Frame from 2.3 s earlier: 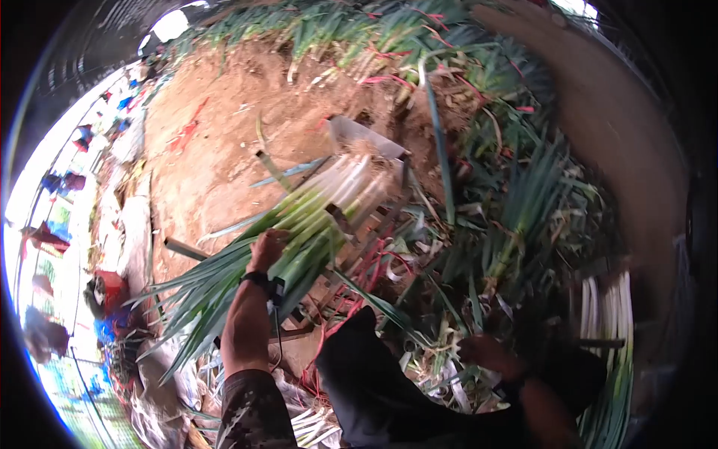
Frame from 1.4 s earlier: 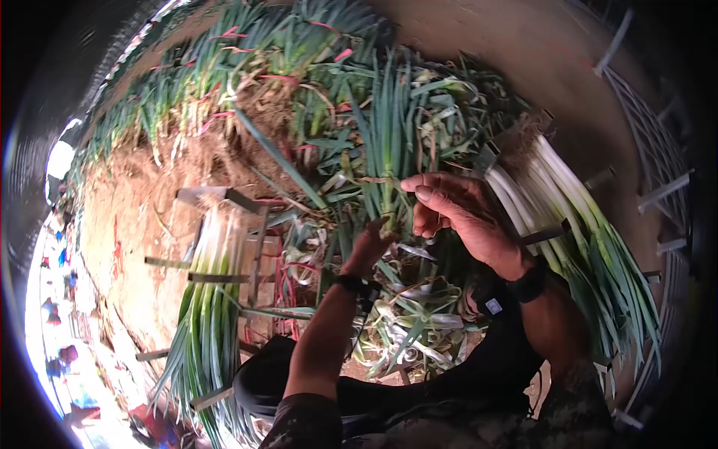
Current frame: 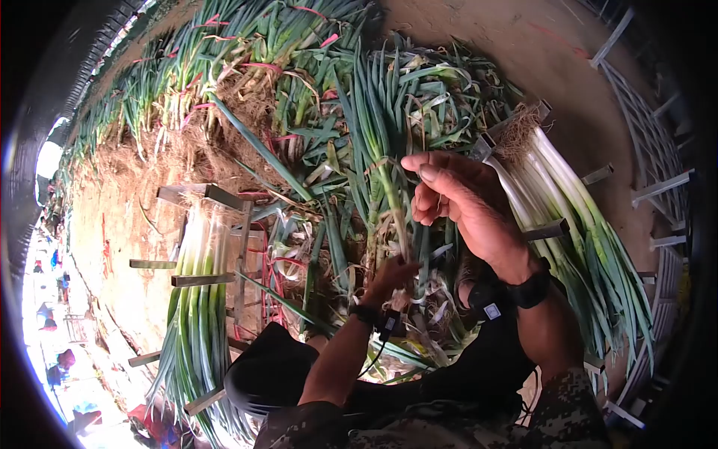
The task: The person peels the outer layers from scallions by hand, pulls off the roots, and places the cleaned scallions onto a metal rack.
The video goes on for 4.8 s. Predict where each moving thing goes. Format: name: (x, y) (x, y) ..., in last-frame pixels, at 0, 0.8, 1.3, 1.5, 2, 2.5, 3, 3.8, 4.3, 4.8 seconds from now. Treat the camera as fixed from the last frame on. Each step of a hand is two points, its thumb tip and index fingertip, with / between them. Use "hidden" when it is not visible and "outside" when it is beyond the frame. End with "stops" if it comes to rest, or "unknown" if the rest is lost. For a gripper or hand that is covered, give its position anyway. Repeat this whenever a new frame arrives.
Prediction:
large scallion with green leaves: (389, 189) (351, 185) (376, 177) (364, 183) (318, 210) (305, 220) (329, 217) (280, 226) (265, 231) (284, 224)
left hand: (416, 264)/(414, 266) (337, 320)/(342, 285) (363, 320)/(360, 288) (364, 303)/(356, 274) (301, 230)/(307, 205) (288, 238)/(283, 223) (279, 227)/(286, 227) (249, 232)/(251, 211) (259, 241)/(261, 221) (272, 239)/(290, 222)
right hand: (431, 168)/(410, 168) (458, 147)/(417, 157) (370, 188)/(369, 185) (359, 208)/(357, 189) (315, 245)/(314, 222) (308, 262)/(310, 229) (318, 243)/(326, 249) (317, 280)/(337, 267) (306, 278)/(306, 244) (320, 246)/(331, 248)

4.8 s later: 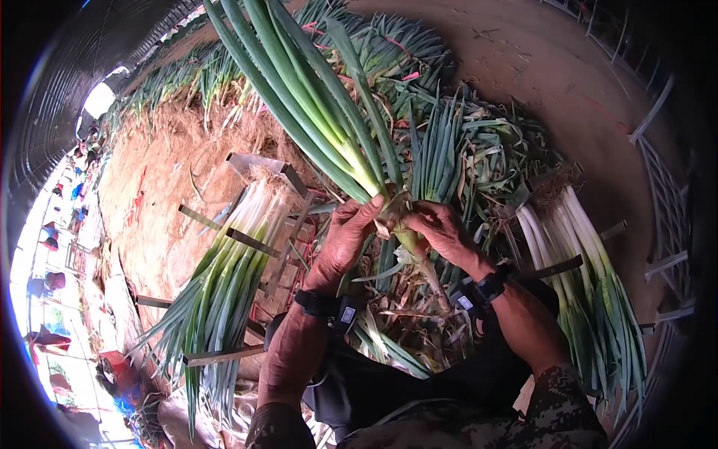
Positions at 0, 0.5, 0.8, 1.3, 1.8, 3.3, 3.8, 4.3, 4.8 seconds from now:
large scallion with green leaves: (379, 196) (345, 192) (304, 197) (298, 196) (285, 200) (232, 237) (225, 244) (228, 242) (236, 249)
left hand: (376, 199)/(389, 194) (336, 190)/(352, 181) (295, 190)/(313, 184) (279, 187)/(297, 177) (266, 200)/(289, 179) (204, 221)/(214, 214) (201, 219)/(212, 210) (205, 216)/(215, 208) (216, 219)/(228, 215)
right hand: (407, 216)/(409, 225) (411, 252)/(421, 252) (440, 314)/(446, 311) (389, 266)/(384, 250) (375, 265)/(356, 269) (386, 346)/(392, 338) (362, 318)/(355, 299) (356, 311)/(346, 298) (405, 339)/(399, 328)

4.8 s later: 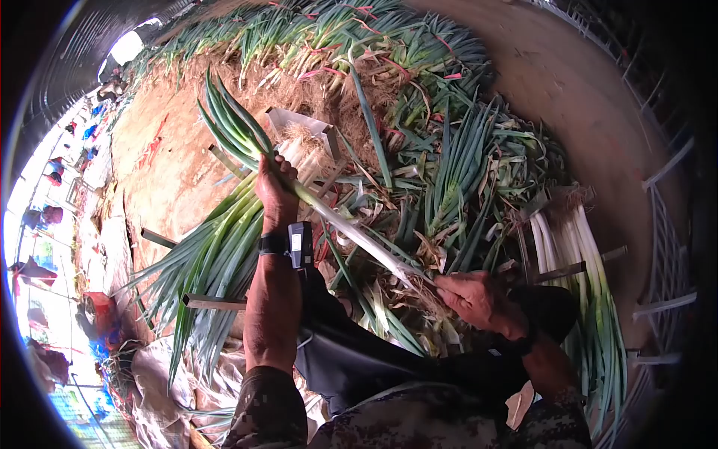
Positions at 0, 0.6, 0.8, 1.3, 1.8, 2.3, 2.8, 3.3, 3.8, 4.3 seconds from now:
large scallion with green leaves: (287, 180) (289, 152) (312, 146) (343, 153) (366, 157) (374, 161) (332, 160) (330, 155) (317, 155) (290, 166)
left hand: (261, 155)/(274, 153) (272, 139)/(284, 131) (299, 131)/(314, 122) (322, 138)/(335, 129) (360, 147)/(360, 137) (362, 145)/(363, 133) (291, 133)/(325, 121) (298, 131)/(322, 132) (285, 127)/(308, 129) (252, 135)/(280, 122)
right hand: (442, 291)/(437, 280) (450, 262)/(451, 240) (399, 232)/(405, 197) (400, 249)/(391, 246) (397, 208)/(400, 189) (397, 261)/(398, 247) (382, 254)/(387, 214) (394, 230)/(399, 218) (398, 240)/(405, 230) (442, 318)/(446, 311)

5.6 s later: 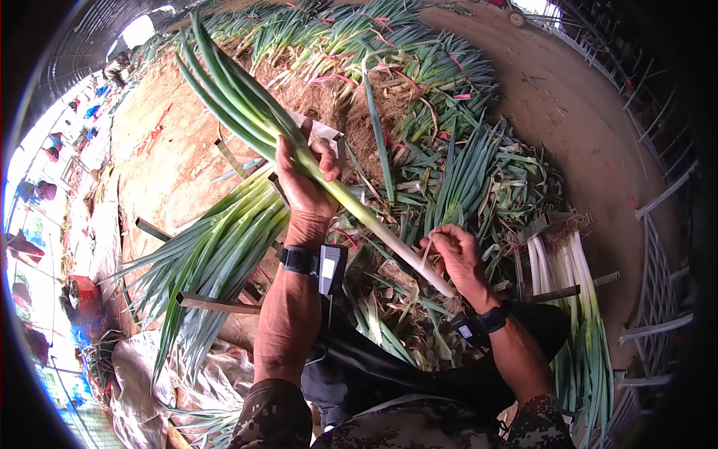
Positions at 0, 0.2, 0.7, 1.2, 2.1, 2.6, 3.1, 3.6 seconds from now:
large scallion with green leaves: (320, 177) (304, 173) (293, 172) (303, 173) (301, 174) (296, 180) (326, 171) (357, 150)
left hand: (278, 139)/(313, 120) (263, 141)/(299, 119) (252, 145)/(286, 120) (259, 141)/(293, 122) (253, 143)/(295, 118) (247, 145)/(286, 120) (329, 144)/(365, 141) (355, 150)/(375, 137)
right hand: (435, 235)/(430, 238) (448, 237)/(441, 242) (461, 265)/(462, 260) (420, 257)/(421, 253) (426, 254)/(421, 245) (420, 268)/(419, 265) (401, 278)/(399, 269) (419, 279)/(415, 272)

